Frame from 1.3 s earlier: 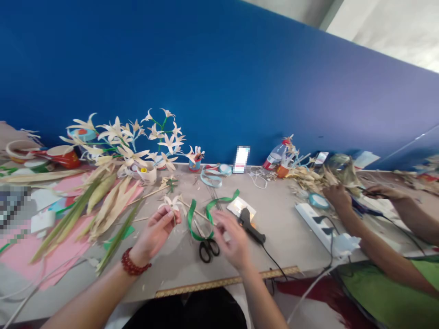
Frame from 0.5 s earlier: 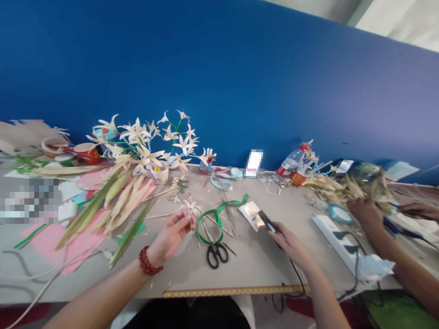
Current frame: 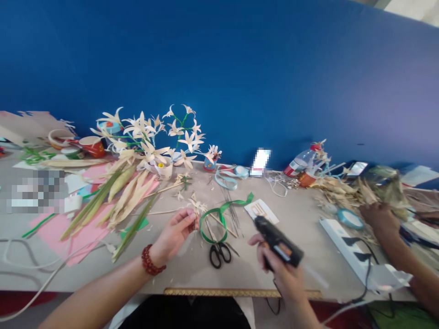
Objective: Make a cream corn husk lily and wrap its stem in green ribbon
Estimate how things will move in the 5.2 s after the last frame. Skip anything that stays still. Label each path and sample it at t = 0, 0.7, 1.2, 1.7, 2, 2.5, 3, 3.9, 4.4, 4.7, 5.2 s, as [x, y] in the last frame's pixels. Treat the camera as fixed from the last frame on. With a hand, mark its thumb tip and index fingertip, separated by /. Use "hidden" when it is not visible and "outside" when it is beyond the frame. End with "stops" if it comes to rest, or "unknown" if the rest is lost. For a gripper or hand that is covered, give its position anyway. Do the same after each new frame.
cream corn husk lily: [196, 207] [194, 210] [195, 210] [195, 210] [195, 210] [195, 210] [192, 209] [191, 204] [202, 217] [208, 224] [207, 225]
black hot glue gun: [277, 244] [218, 237] [216, 236] [217, 237] [218, 237] [218, 235] [268, 219] [275, 236] stops
green ribbon: [220, 212] [220, 212] [220, 212] [220, 212] [220, 212] [220, 212] [220, 212] [219, 215] [211, 236] [207, 238] [218, 239]
left hand: [195, 216]/[194, 219] [194, 218]/[194, 222] [194, 219]/[194, 222] [194, 220]/[194, 222] [194, 220]/[195, 221] [194, 219]/[194, 222] [192, 216]/[190, 223] [190, 213]/[189, 220] [199, 226]/[198, 227] [205, 232]/[202, 233] [206, 234]/[203, 237]
right hand: [266, 246]/[257, 240] [213, 245]/[211, 246] [212, 244]/[211, 249] unknown

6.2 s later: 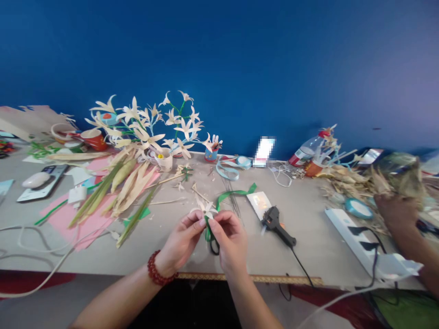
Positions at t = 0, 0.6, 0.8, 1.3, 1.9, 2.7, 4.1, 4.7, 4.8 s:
green ribbon: [210, 230] [210, 233] [210, 235] [209, 234] [206, 232] [220, 201] stops

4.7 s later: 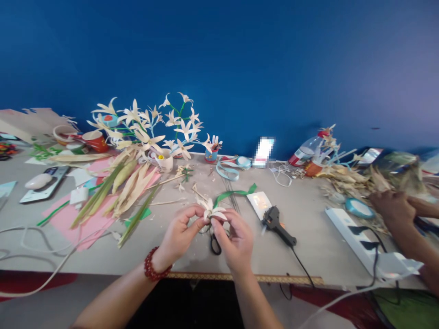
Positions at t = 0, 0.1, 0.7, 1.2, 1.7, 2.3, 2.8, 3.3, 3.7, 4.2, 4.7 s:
left hand: [207, 217]/[205, 224] [207, 217]/[205, 225] [210, 220]/[205, 226] [209, 221]/[209, 223] [207, 222]/[209, 223] [205, 220]/[206, 219] [204, 220]/[205, 221] [202, 220]/[201, 219] [201, 217]/[201, 217] stops
right hand: [216, 220]/[212, 222] [216, 220]/[213, 223] [216, 221]/[216, 229] [217, 220]/[214, 226] [217, 220]/[215, 227] [216, 220]/[212, 226] [214, 221]/[214, 227] [211, 221]/[214, 221] [208, 220]/[212, 223] stops

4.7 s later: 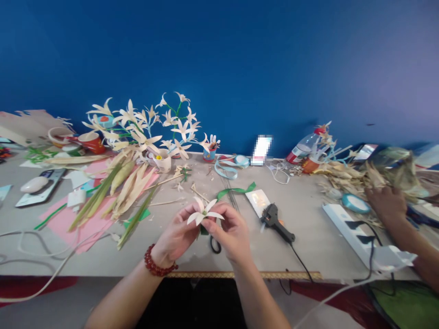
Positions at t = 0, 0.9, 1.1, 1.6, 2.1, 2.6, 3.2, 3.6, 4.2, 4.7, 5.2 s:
green ribbon: [219, 194] [220, 195] [219, 195] [219, 195] [221, 220] stops

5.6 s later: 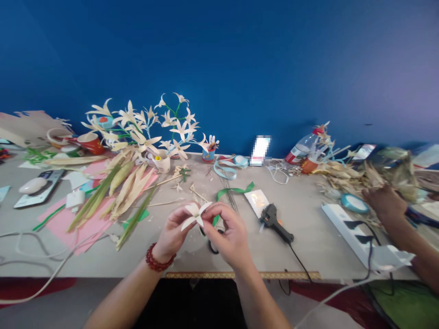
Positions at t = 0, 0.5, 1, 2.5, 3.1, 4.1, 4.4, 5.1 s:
cream corn husk lily: [196, 216] [195, 216] [195, 216] [194, 212] [195, 212] [192, 209] stops
green ribbon: [216, 219] [217, 196] [215, 218] [214, 221] [215, 221] [210, 222] stops

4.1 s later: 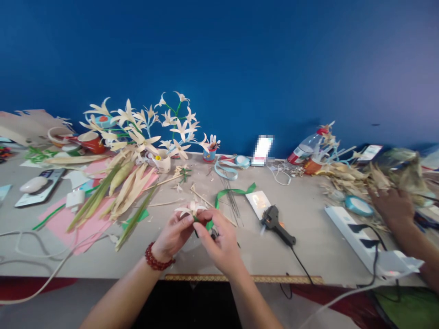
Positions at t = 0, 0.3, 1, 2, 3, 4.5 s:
green ribbon: [210, 225] [213, 226] [212, 227] [214, 228] [215, 232] [213, 235]

